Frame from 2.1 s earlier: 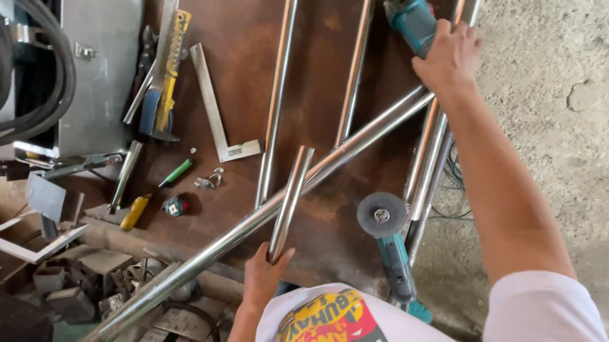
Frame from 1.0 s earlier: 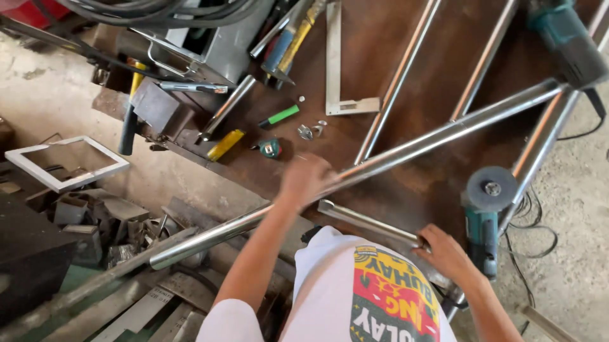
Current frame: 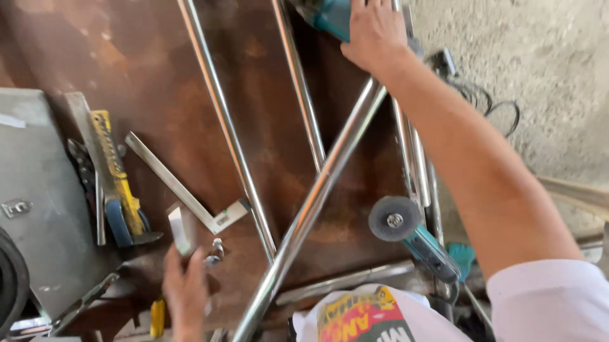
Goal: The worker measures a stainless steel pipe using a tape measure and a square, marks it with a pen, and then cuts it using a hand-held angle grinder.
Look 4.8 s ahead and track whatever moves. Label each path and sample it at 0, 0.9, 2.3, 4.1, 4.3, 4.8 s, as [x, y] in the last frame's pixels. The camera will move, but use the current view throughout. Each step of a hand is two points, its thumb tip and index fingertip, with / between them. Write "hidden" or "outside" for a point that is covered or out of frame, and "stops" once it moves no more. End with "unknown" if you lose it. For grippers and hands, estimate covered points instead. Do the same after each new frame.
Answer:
short notched steel pipe: [186, 249] [281, 321] [378, 308] hidden [409, 171] [452, 147]
left hand: [203, 262]/[184, 246] [288, 340]/[280, 328] [407, 316]/[389, 324] unknown
right hand: [354, 47]/[364, 16] [377, 252]/[376, 244] [502, 292]/[501, 284] [341, 31]/[338, 26] [368, 9]/[361, 11] [497, 104]/[493, 99]

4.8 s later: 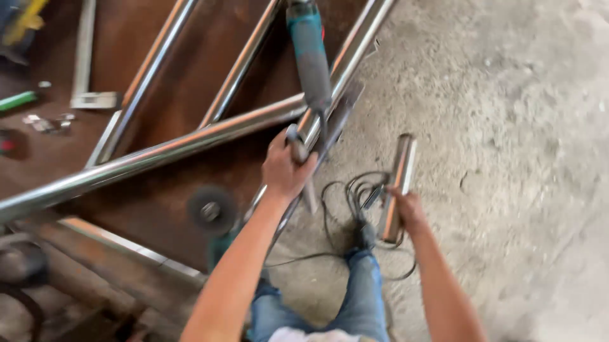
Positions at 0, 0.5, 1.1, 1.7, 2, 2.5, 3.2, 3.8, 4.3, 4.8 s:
short notched steel pipe: [300, 161] outside hidden outside outside outside outside outside outside outside
wide capped steel tube: [398, 188] outside outside outside outside [106, 250] outside outside outside outside
left hand: [314, 164]/[297, 150] outside outside outside outside [49, 245]/[102, 232] outside outside outside outside/[36, 131]
right hand: [380, 191]/[387, 193] outside outside outside outside [92, 215]/[139, 199] outside/[18, 95] outside outside/[6, 81] outside/[26, 47]

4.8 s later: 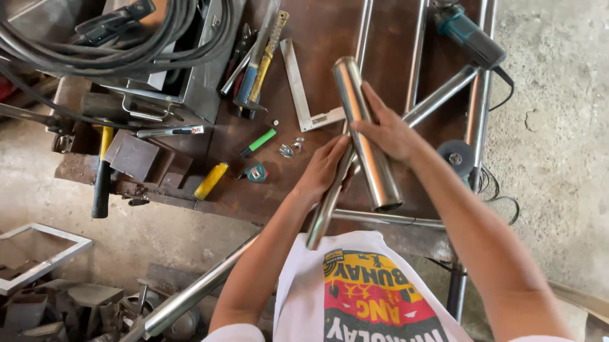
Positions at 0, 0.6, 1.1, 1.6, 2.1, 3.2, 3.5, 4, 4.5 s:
medium-length thin steel pipe: [385, 219] [385, 219] [385, 219] [385, 219] [447, 215] [450, 263] [481, 292] [487, 310] [487, 307]
short notched steel pipe: [330, 195] [268, 132] [283, 169] [308, 182] [313, 195] stops
wide capped steel tube: [366, 133] [315, 76] [301, 81] [301, 81] [301, 81] [301, 81] [301, 81] [301, 81] hidden
teal angle grinder with cutting disc: [459, 176] [459, 176] [459, 176] [452, 203] [449, 197] [506, 318] outside outside outside
left hand: [343, 139]/[354, 146] [301, 148]/[290, 132] [309, 177]/[303, 159] [322, 179]/[318, 164] [365, 229]/[370, 217] [380, 276]/[383, 264] [392, 284]/[393, 272] [389, 280]/[384, 277] [393, 277]/[388, 278]
right hand: [350, 131]/[361, 88] [310, 94]/[326, 68] [410, 155]/[410, 149] [456, 216]/[471, 209] [444, 215]/[455, 202] outside/[526, 323] outside outside outside

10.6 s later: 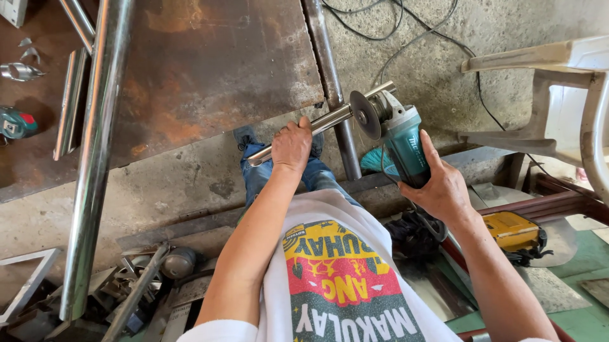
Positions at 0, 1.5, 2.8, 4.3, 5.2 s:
medium-length thin steel pipe: [322, 123] [318, 123] [308, 130] [297, 128] [292, 98]
teal angle grinder with cutting disc: [404, 145] [406, 148] [406, 148] [409, 148] [417, 141]
left hand: [302, 121]/[299, 131] [302, 133]/[303, 128] [303, 126]/[301, 129] [304, 114]/[296, 122] [299, 101]/[303, 88]
right hand: [401, 183]/[424, 131] [404, 187]/[427, 134] [406, 187]/[424, 131] [411, 190]/[425, 132] [414, 185]/[438, 125]

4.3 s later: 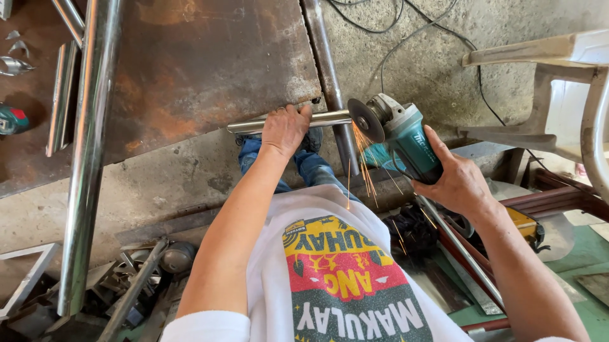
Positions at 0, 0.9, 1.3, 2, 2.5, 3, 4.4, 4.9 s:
medium-length thin steel pipe: [297, 122] [292, 90] [291, 84] [293, 76] [293, 74] [293, 75] [299, 84] [293, 78]
teal angle grinder with cutting disc: [411, 143] [420, 135] [416, 133] [416, 132] [410, 131] [411, 130] [417, 125] [417, 117]
left hand: [303, 108]/[296, 115] [299, 94]/[303, 80] [300, 93]/[309, 79] [299, 86]/[307, 72] [301, 86]/[310, 72] [303, 86]/[311, 71] [304, 91]/[314, 73] [305, 85]/[307, 73]
right hand: [413, 185]/[428, 126] [415, 180]/[441, 119] [412, 177]/[436, 119] [420, 176]/[438, 118] [415, 175]/[430, 115] [416, 175]/[431, 113] [422, 165]/[434, 103] [423, 163]/[437, 100]

